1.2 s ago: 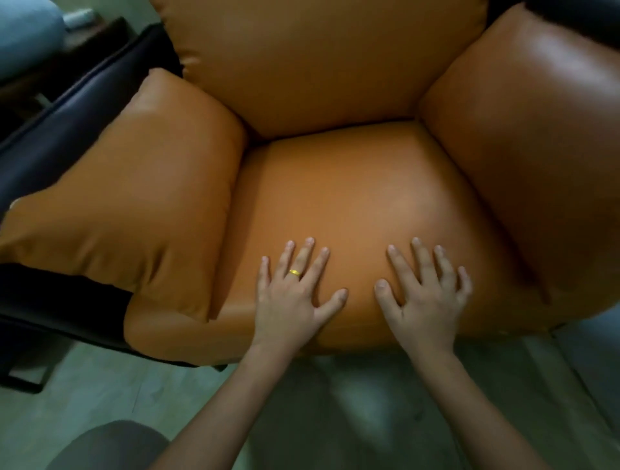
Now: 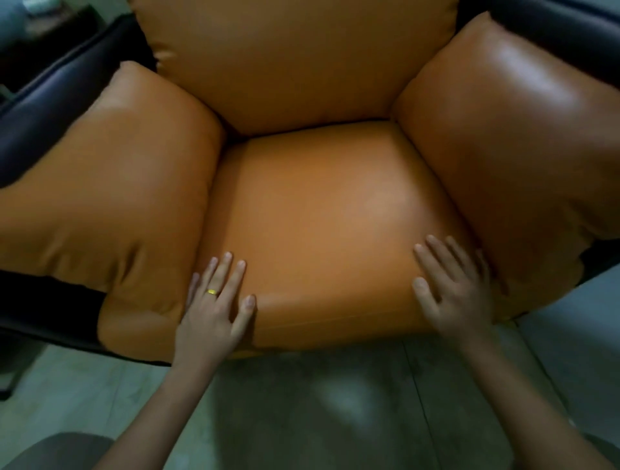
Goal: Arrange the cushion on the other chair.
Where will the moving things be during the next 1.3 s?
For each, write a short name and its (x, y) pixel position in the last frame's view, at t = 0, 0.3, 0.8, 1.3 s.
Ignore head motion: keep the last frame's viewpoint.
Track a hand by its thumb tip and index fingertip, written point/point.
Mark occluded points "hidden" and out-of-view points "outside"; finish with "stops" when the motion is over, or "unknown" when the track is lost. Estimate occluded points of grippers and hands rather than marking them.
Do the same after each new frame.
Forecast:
left hand: (249, 294)/(240, 263) (242, 294)/(236, 265) (310, 272)/(305, 243) (312, 271)/(309, 242)
right hand: (420, 275)/(420, 242) (439, 271)/(437, 246) (344, 262)/(341, 240) (348, 261)/(342, 237)

